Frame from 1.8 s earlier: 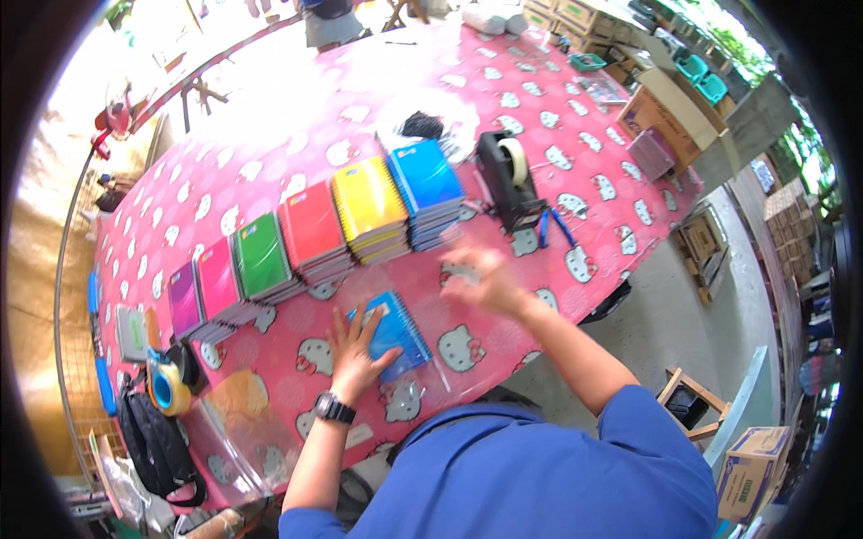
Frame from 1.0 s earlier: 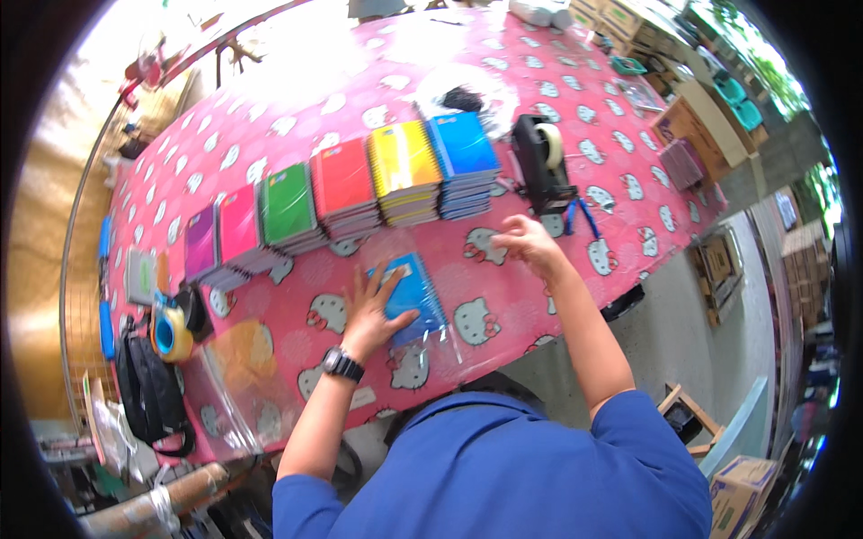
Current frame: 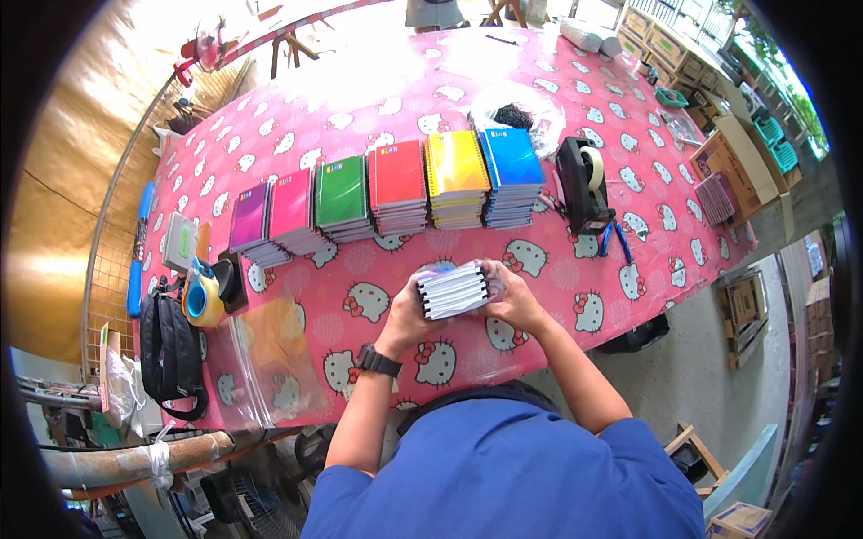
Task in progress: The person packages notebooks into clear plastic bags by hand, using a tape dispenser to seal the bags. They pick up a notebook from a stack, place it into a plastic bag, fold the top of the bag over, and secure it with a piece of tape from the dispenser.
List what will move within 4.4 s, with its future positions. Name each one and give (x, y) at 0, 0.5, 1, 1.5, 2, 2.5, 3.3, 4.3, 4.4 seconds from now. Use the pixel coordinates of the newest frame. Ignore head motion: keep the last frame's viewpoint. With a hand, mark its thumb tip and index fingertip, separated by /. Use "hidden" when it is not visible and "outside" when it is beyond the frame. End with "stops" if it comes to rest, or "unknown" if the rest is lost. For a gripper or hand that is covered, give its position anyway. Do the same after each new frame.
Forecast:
plastic-wrapped bundle of small spiral notebooks: (452, 290) (452, 292) (451, 290) (455, 290) (459, 293) (451, 293) (449, 300) (440, 305) (438, 306)
left hand: (454, 321)/(435, 273) (448, 344)/(421, 296) (438, 354)/(462, 308) (433, 351)/(456, 309) (432, 356)/(461, 308) (444, 325)/(448, 286) (450, 309)/(445, 294) (466, 347)/(453, 303) (465, 345)/(452, 302)
right hand: (473, 315)/(474, 267) (495, 329)/(475, 303) (491, 334)/(453, 316) (595, 191)/(598, 199) (460, 271)/(474, 276) (466, 336)/(466, 322) (454, 322)/(460, 299) (600, 204)/(601, 208) (599, 224)/(600, 227)

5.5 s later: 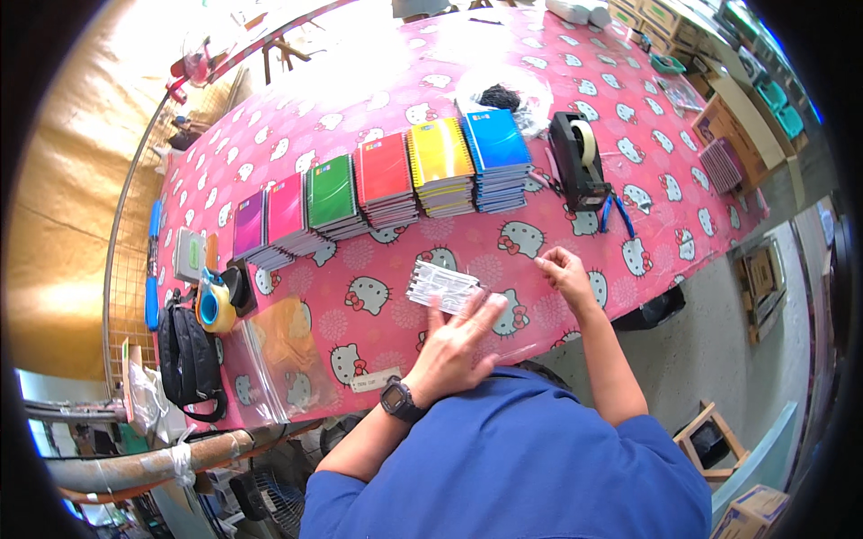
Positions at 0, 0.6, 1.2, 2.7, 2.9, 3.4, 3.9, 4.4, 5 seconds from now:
plastic-wrapped bundle of small spiral notebooks: (444, 288) (463, 282) (476, 271) (470, 274) (476, 272) (474, 278) (476, 274) (477, 277) (468, 274)
left hand: (490, 361)/(504, 303) (471, 308)/(428, 239) (468, 281)/(469, 244) (454, 331)/(472, 293) (457, 329)/(479, 290) (459, 332)/(483, 290) (480, 259)/(476, 239) (466, 268)/(466, 255) (460, 281)/(459, 271)
right hand: (537, 260)/(541, 265) (485, 305)/(485, 255) (525, 252)/(521, 249) (592, 187)/(601, 185) (596, 207)/(594, 216) (469, 279)/(492, 250) (489, 267)/(486, 249) (491, 269)/(478, 242) (474, 290)/(485, 283)

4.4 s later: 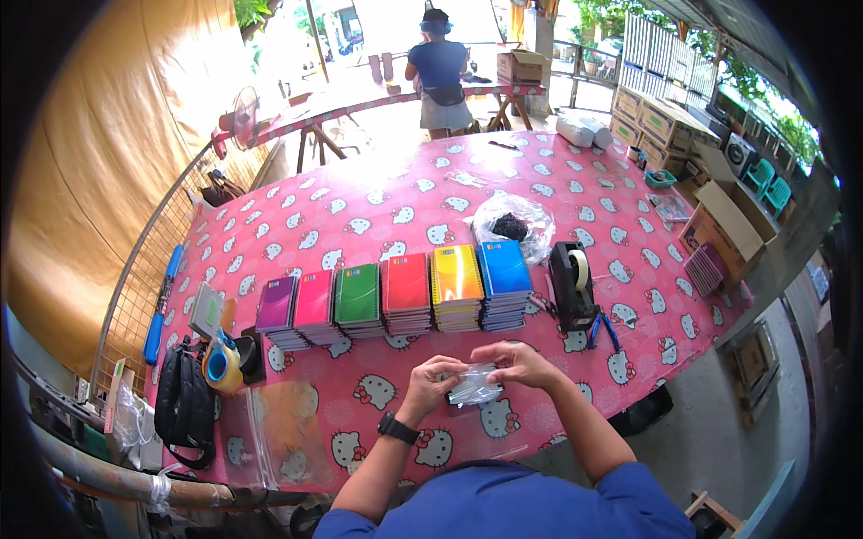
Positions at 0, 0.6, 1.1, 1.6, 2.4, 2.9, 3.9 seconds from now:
plastic-wrapped bundle of small spiral notebooks: (473, 385) (467, 382) (465, 388) (463, 393) (472, 397) (481, 389) (668, 266)
left hand: (464, 377)/(465, 366) (459, 388)/(459, 379) (480, 413)/(472, 386) (482, 422)/(474, 386) (480, 425)/(485, 378) (486, 411)/(482, 351) (464, 401)/(451, 374)
right hand: (487, 379)/(477, 356) (470, 396)/(481, 390) (468, 371)/(476, 369) (584, 292)/(590, 297) (466, 387)/(485, 370) (514, 387)/(500, 370) (655, 282)/(670, 261)

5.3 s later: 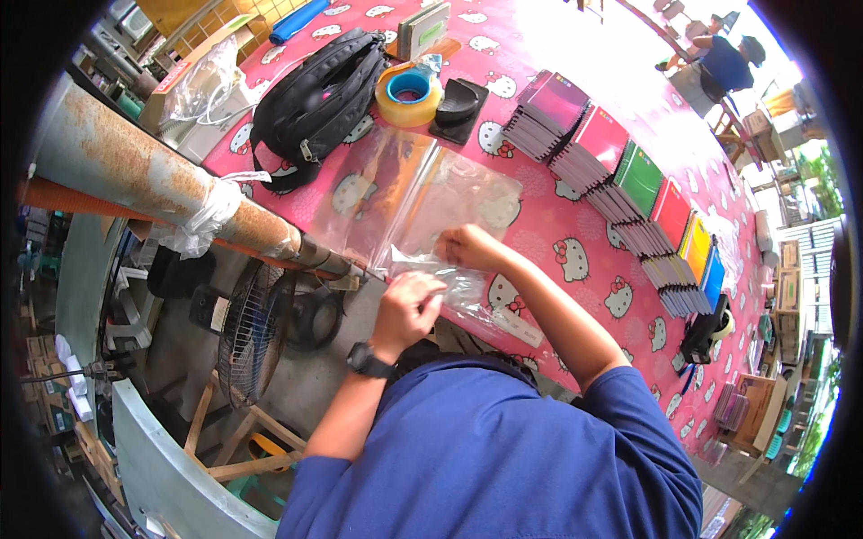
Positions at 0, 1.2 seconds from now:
clear plastic bag: (452, 243) (583, 315)
left hand: (437, 301)/(442, 283) (547, 298)/(554, 259)
right hand: (443, 249)/(444, 253) (600, 351)/(613, 317)

